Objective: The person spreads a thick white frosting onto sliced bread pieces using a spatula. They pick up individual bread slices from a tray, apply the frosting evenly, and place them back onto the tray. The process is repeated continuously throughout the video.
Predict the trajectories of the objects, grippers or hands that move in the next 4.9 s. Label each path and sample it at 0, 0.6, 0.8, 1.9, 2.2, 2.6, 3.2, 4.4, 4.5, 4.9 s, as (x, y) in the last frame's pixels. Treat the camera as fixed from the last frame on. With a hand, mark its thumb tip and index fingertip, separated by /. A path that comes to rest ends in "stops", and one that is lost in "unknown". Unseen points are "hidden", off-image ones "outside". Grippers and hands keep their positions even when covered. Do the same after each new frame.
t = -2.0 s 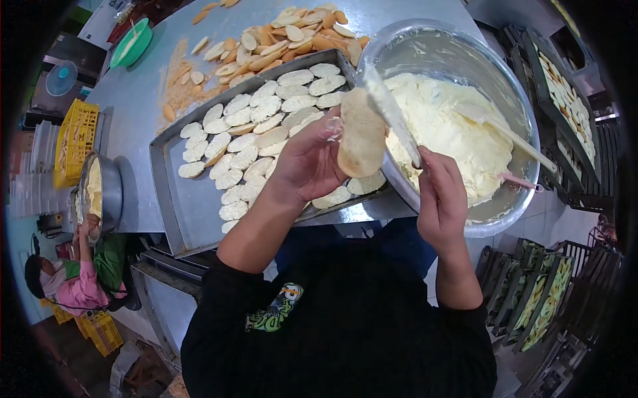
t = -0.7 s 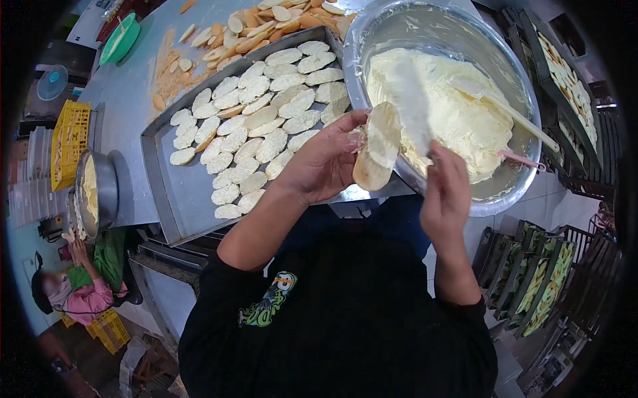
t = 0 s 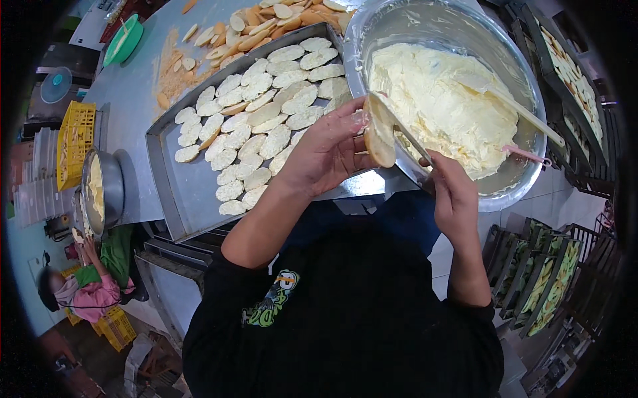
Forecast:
translucent white spatula: (406, 133) (392, 159) (399, 177) (399, 155) (439, 140) (421, 151) (430, 150) (399, 162) (395, 166) (403, 172)
oval bread slice: (379, 130) (370, 122) (361, 127) (350, 134) (347, 146) (354, 152) (355, 150) (341, 123) (345, 130) (353, 149)
left hand: (362, 119)/(377, 100) (352, 114)/(368, 101) (346, 115)/(358, 98) (361, 166)/(318, 130) (364, 171)/(320, 148) (366, 177)/(337, 164) (364, 177)/(341, 151) (355, 150)/(323, 119) (357, 152)/(334, 120) (353, 176)/(331, 184)
right hand: (437, 173)/(430, 154) (440, 198)/(430, 178) (452, 205)/(442, 185) (450, 199)/(440, 175) (462, 199)/(459, 176) (456, 204)/(450, 180) (465, 204)/(453, 184) (439, 207)/(425, 192) (434, 208)/(417, 194) (442, 210)/(422, 198)

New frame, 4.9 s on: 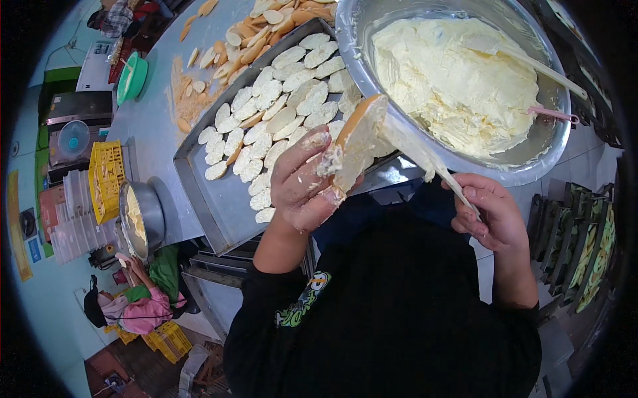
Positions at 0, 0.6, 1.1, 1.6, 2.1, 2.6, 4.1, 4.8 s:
translucent white spatula: (423, 155) (462, 117) (483, 95) (475, 94) (475, 99) (471, 99) (486, 94) (479, 92)
oval bread slice: (358, 143) (206, 194) (224, 187) (223, 184) (225, 186) (225, 187) hidden hidden
left hand: (365, 171)/(340, 184) (222, 199)/(200, 199) (234, 195)/(217, 186) (232, 191)/(206, 178) (230, 195)/(205, 173) (233, 194)/(215, 176) (221, 64)/(215, 61) (225, 65)/(216, 58)
right hand: (469, 190)/(447, 181) (542, 128)/(541, 109) (511, 128)/(504, 109) (509, 128)/(500, 108) (509, 132)/(501, 113) (504, 130)/(497, 112) (516, 125)/(511, 110) (511, 124)/(507, 109)

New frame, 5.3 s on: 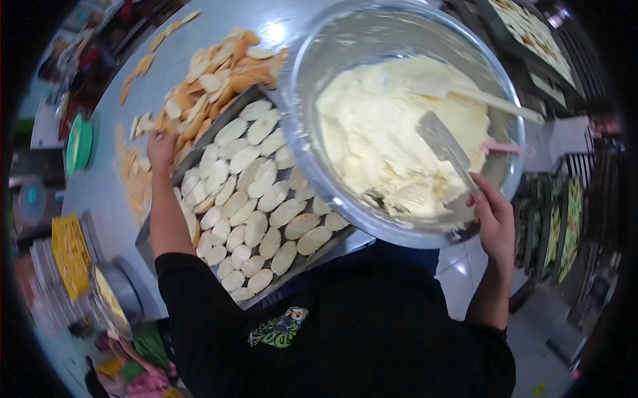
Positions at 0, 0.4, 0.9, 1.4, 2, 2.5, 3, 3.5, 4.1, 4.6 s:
translucent white spatula: (449, 149) (453, 150) (389, 83) (437, 150) (480, 164) (436, 184) (458, 180) (424, 201) (417, 215) (410, 229)
oval bread slice: (164, 129) (165, 149) (195, 223) (228, 230) (311, 216) (388, 207) (385, 212) (395, 211) (381, 198) (365, 195)
left hand: (176, 133)/(165, 131) (160, 140)/(157, 137) (188, 238)/(190, 210) (221, 249)/(210, 207) (293, 234)/(289, 177) (365, 213)/(381, 166) (363, 225)/(376, 164) (381, 215)/(390, 172) (360, 202)/(377, 165) (341, 202)/(363, 163)
right hand: (480, 196)/(474, 181) (484, 185)/(479, 168) (422, 93)/(408, 85) (485, 159)/(469, 147) (520, 185)/(505, 172) (487, 213)/(476, 195) (498, 215)/(490, 200) (468, 229)/(456, 216) (470, 235)/(460, 223) (468, 245)/(457, 233)

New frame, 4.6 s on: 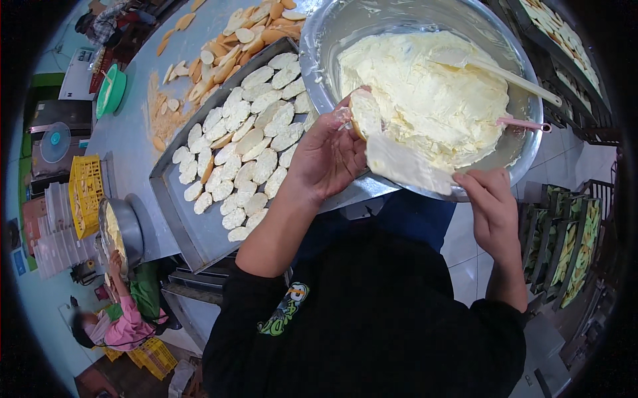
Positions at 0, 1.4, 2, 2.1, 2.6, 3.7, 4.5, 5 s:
translucent white spatula: (413, 167) (414, 131) (387, 133) (401, 128) (424, 124) (402, 153) (410, 131) (374, 121)
oval bread slice: (366, 117) (344, 119) (341, 164) (336, 166) (323, 142) (323, 159) (336, 143) (342, 136)
left hand: (339, 113)/(368, 93) (359, 152)/(290, 90) (383, 190)/(309, 145) (379, 188)/(301, 144) (358, 162)/(273, 139) (370, 189)/(270, 165) (359, 163)/(290, 145) (364, 152)/(335, 139)
right hand: (474, 196)/(462, 176) (452, 193)/(445, 166) (439, 196)/(430, 168) (442, 194)/(435, 165) (452, 188)/(453, 163) (464, 183)/(446, 161) (440, 186)/(431, 161) (412, 197)/(390, 173)

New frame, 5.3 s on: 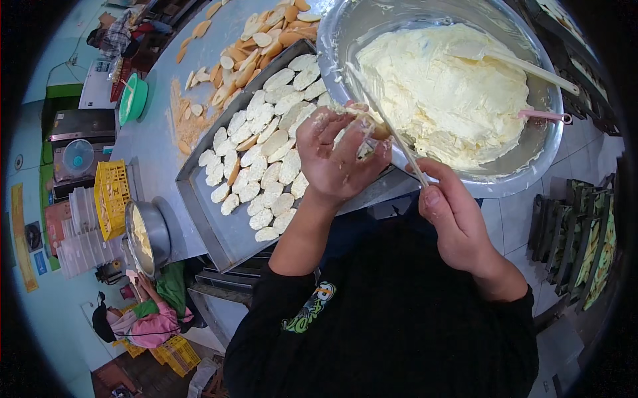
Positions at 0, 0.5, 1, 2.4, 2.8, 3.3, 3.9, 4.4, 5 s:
translucent white spatula: (387, 121) (425, 117) (422, 119) (424, 139) (462, 143) (465, 112) (480, 100) (493, 81) (482, 82)
oval bread slice: (365, 123) (356, 125) (370, 161) (373, 160) (376, 154) (391, 159) (293, 179) (236, 224) (241, 215)
left hand: (374, 138)/(363, 121) (350, 146)/(334, 84) (344, 172)/(360, 124) (344, 145)/(381, 124) (343, 152)/(375, 129) (362, 157)/(387, 133) (282, 178)/(292, 157) (234, 220)/(237, 219) (249, 223)/(239, 218)
right hand: (429, 193)/(413, 170) (460, 187)/(459, 154) (469, 165)/(464, 133) (465, 164)/(461, 155) (489, 174)/(490, 163) (486, 159)/(492, 151) (500, 141)/(497, 133) (514, 124)/(512, 116) (503, 122)/(500, 118)

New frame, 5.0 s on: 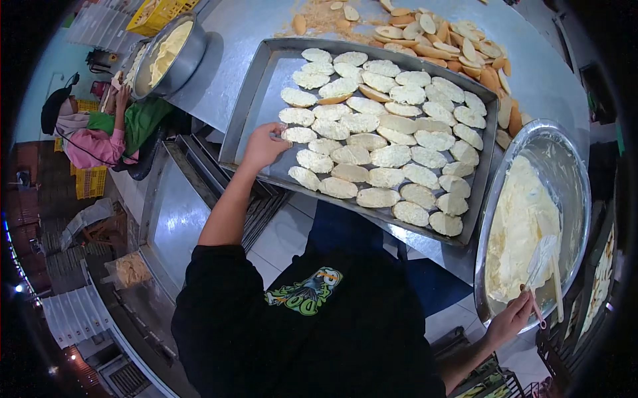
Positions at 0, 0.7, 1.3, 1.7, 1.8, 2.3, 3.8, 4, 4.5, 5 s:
translucent white spatula: (539, 264) (535, 264) (523, 278) (523, 285) (523, 285) (521, 301) (510, 250) (509, 253) (509, 265) (513, 283)
oval bread slice: hidden hidden hidden (434, 29) (438, 31) (439, 33) (339, 141) (340, 147) (353, 154) (424, 164)
left hand: (290, 144)/(285, 131) (315, 95)/(315, 69) (423, 29)/(410, 21) (435, 37)/(431, 25) (437, 38)/(433, 27) (435, 44)/(431, 31) (337, 158)/(335, 133) (338, 164)/(336, 139) (350, 170)/(350, 142) (414, 170)/(423, 143)
right hand: (525, 294)/(524, 288) (524, 294)/(520, 288) (513, 310)/(511, 307) (510, 317)/(512, 313) (510, 317)/(513, 313) (504, 332)/(506, 328) (506, 292)/(509, 284) (508, 298)/(513, 286) (518, 305)/(517, 289) (510, 321)/(512, 307)

